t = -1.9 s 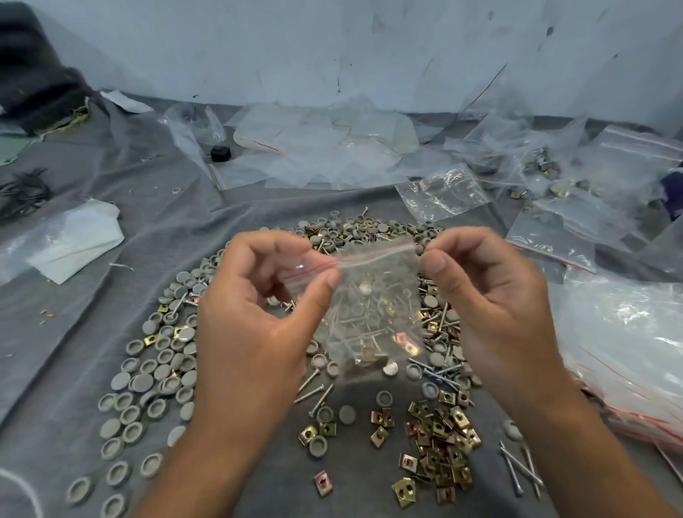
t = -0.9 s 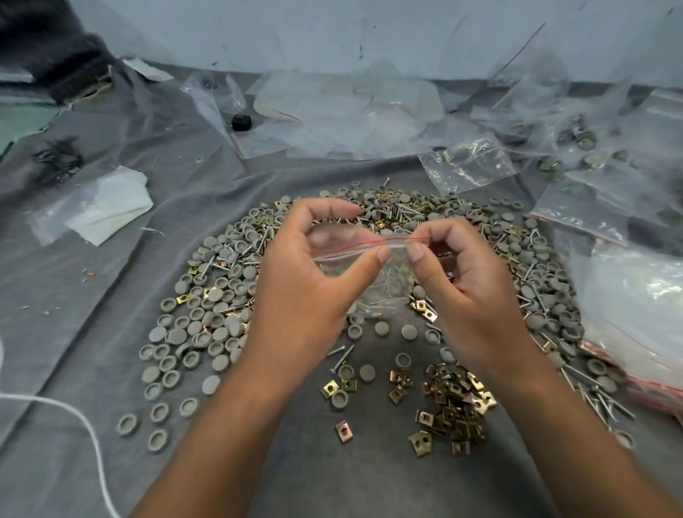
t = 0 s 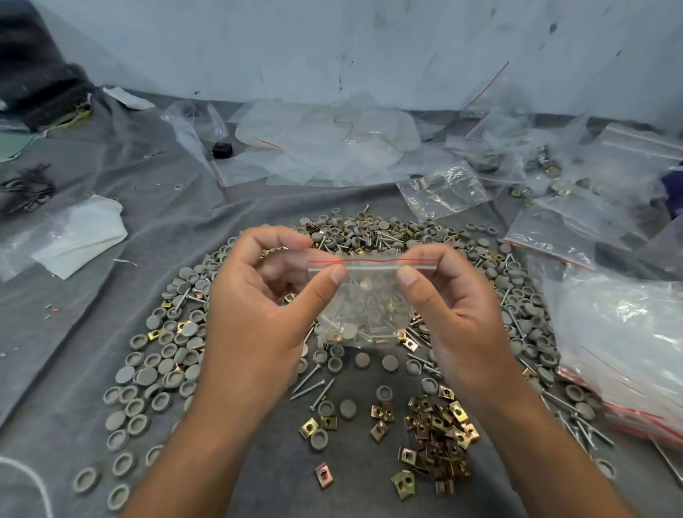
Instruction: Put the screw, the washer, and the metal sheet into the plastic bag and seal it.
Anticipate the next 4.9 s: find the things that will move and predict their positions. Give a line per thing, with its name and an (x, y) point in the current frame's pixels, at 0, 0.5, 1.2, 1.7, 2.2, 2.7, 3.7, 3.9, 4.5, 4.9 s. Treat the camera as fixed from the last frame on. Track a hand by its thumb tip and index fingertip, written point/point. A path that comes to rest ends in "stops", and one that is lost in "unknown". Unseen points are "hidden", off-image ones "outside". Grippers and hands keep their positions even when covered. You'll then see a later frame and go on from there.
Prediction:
clear zip bag with red seal: (366, 300) (376, 311) (378, 314) (386, 315) (612, 66) (627, 165) stops
clear zip bag with red seal: hidden hidden hidden hidden hidden hidden (396, 277) (371, 290) (381, 274) (395, 275)
left hand: (349, 269)/(311, 239) (370, 283)/(328, 243) (361, 281)/(312, 258) (369, 305)/(321, 269) (307, 257)/(294, 224) (320, 252)/(310, 229) (372, 292)/(372, 314) (361, 296)/(356, 324) (362, 295)/(345, 292) (347, 301)/(371, 285)
right hand: (400, 270)/(389, 269) (387, 275)/(379, 278) (390, 283)/(411, 248) (415, 284)/(391, 244) outside (591, 249)/(578, 236) (356, 311)/(369, 311) (365, 312)/(363, 314) (379, 303)/(399, 311) (395, 303)/(414, 313)

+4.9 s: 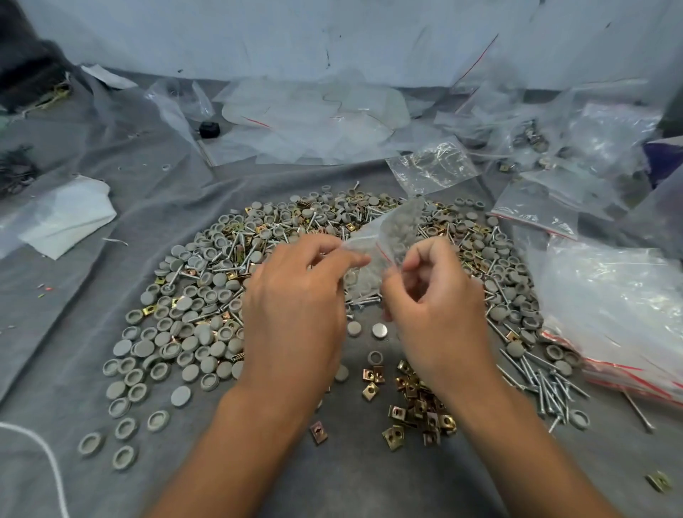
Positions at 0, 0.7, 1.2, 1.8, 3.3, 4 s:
clear zip bag with red seal: (382, 241) (341, 241) (351, 246) (361, 258) (348, 264) (347, 264)
brass square metal clip: hidden (394, 374) (399, 335) (368, 281) hidden hidden
brass square metal clip: (368, 375) (368, 375) (368, 375) (368, 375) (359, 375) (372, 313)
left hand: (337, 268)/(360, 253) (328, 308)/(353, 260) (354, 281)/(350, 243) (369, 297)/(364, 248) (365, 296)/(352, 241) (363, 300)/(354, 241)
right hand: (383, 269)/(400, 277) (380, 377)/(383, 365) (390, 350)/(391, 336) (372, 287)/(377, 275) (357, 368)/(348, 361) (365, 312)/(364, 318)

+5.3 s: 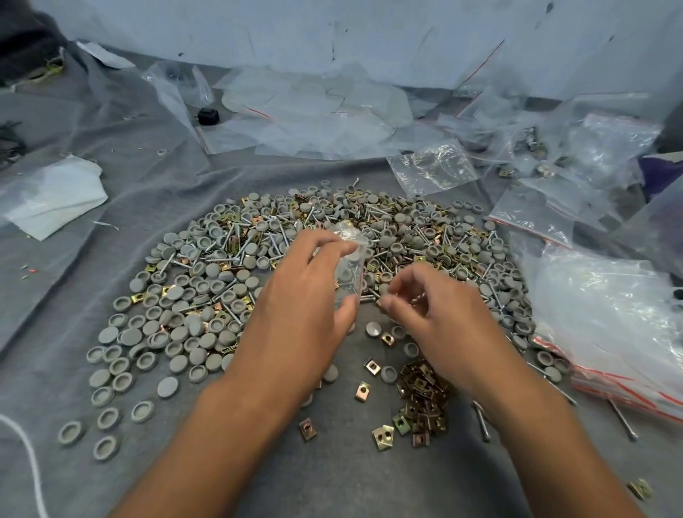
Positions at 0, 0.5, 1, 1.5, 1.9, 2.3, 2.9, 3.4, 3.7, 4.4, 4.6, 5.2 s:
clear zip bag with red seal: (348, 260) (346, 259) (346, 259) (347, 260) (347, 260) (351, 261) (316, 225) (335, 256) (341, 260) (328, 259) (329, 258) (320, 247)
brass square metal clip: (363, 392) (363, 392) (363, 392) (361, 384) (376, 275) (369, 252) hidden hidden hidden hidden hidden hidden
grey round cap washer: (374, 329) (374, 329) (374, 329) (374, 329) (374, 329) (374, 329) (349, 325) (362, 286) hidden hidden hidden hidden
grey round cap washer: hidden hidden hidden hidden hidden hidden hidden hidden hidden (354, 306) (372, 258) hidden
left hand: (359, 298)/(357, 242) (355, 296)/(353, 240) (356, 299)/(353, 240) (353, 300)/(352, 243) (357, 299)/(353, 240) (363, 299)/(357, 238) (315, 271)/(305, 207) (348, 293)/(348, 235) (357, 300)/(356, 240) (343, 294)/(333, 229) (346, 294)/(336, 229) (332, 288)/(323, 226)
right hand: (376, 297)/(385, 297) (370, 325)/(371, 315) (359, 315)/(367, 308) (353, 380)/(348, 368) (374, 286)/(377, 271) (373, 262)/(373, 248) (344, 342)/(342, 311) (368, 293)/(364, 283) (360, 278)/(357, 256) (349, 308)/(347, 292) (372, 265)/(375, 260) (326, 325)/(322, 308)

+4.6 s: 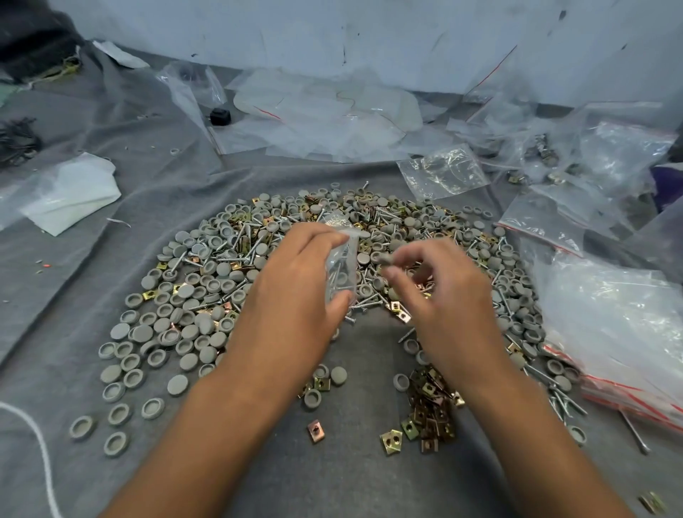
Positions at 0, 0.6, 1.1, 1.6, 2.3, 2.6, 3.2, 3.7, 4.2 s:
clear zip bag with red seal: (340, 261) (332, 249) (329, 249) (329, 252) (341, 259) (330, 249) (326, 249) (336, 248) (323, 245)
grey round cap washer: (338, 375) (338, 375) (338, 375) (338, 375) (338, 375) (338, 376) (352, 314) (366, 252) hidden
left hand: (357, 296)/(348, 232) (343, 290)/(336, 228) (338, 287)/(331, 224) (341, 289)/(334, 225) (353, 287)/(350, 229) (344, 282)/(332, 216) (337, 281)/(329, 215) (348, 286)/(338, 223) (336, 285)/(327, 218)
right hand: (383, 269)/(387, 264) (336, 327)/(332, 310) (330, 326)/(330, 300) (336, 323)/(331, 304) (352, 272)/(350, 245) (331, 379)/(336, 346) (333, 328)/(329, 311) (367, 255)/(370, 240) (341, 319)/(349, 305)

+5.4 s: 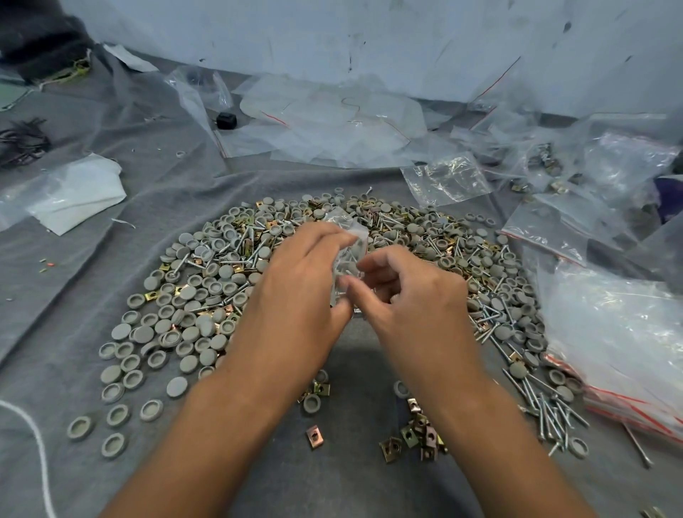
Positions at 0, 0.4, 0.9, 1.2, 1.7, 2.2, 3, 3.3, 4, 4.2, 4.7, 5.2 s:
clear zip bag with red seal: (347, 254) (340, 253) (336, 254) (336, 255) (345, 256) (322, 246) (331, 251) (339, 254) (365, 271) (374, 272) (390, 250) (392, 251)
silver screw: hidden (367, 311) (373, 299) (377, 285) hidden hidden hidden hidden hidden hidden hidden hidden
silver screw: (303, 359) (303, 359) (303, 359) (303, 359) (303, 359) (303, 359) (324, 338) (365, 266) hidden hidden hidden hidden
left hand: (353, 293)/(355, 233) (350, 292)/(345, 225) (351, 289)/(343, 223) (350, 291)/(342, 224) (355, 296)/(356, 232) (333, 282)/(323, 215) (338, 293)/(335, 228) (347, 298)/(345, 233) (381, 289)/(382, 233) (405, 311)/(397, 234) (354, 237)/(331, 198) (341, 230)/(348, 221)
right hand: (342, 278)/(354, 269) (377, 303)/(374, 290) (378, 300)/(377, 292) (380, 288)/(379, 287) (354, 279)/(355, 253) (309, 349)/(301, 338) (333, 340)/(328, 337) (377, 279)/(371, 270) (395, 240)/(385, 211) (412, 234)/(400, 225) (444, 234)/(426, 223) (445, 236)/(430, 239)

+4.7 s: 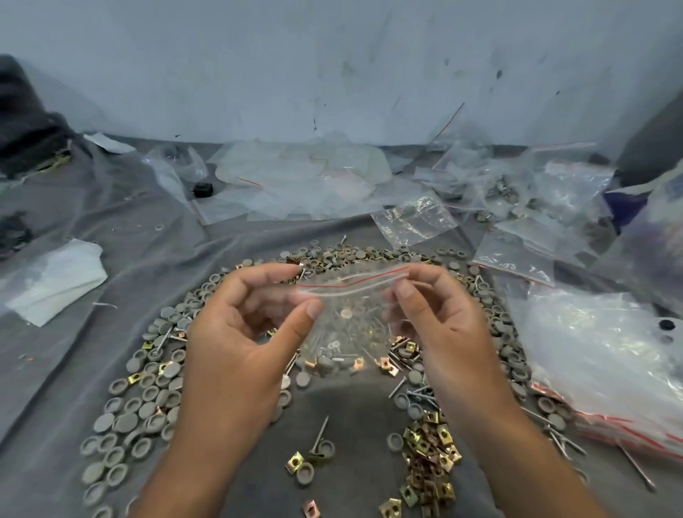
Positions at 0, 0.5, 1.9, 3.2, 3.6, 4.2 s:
clear zip bag with red seal: (348, 318) (349, 322) (353, 341) (430, 277) (557, 165) (580, 178)
left hand: (317, 305)/(294, 268) (305, 299)/(312, 288) (356, 328)/(320, 286) (341, 334)/(325, 270) (320, 314)/(314, 269) (333, 307)/(341, 282)
right hand: (403, 287)/(387, 277) (402, 292)/(390, 294) (363, 324)/(377, 299) (459, 232)/(444, 219) (575, 123)/(571, 118) (622, 338)/(596, 342)

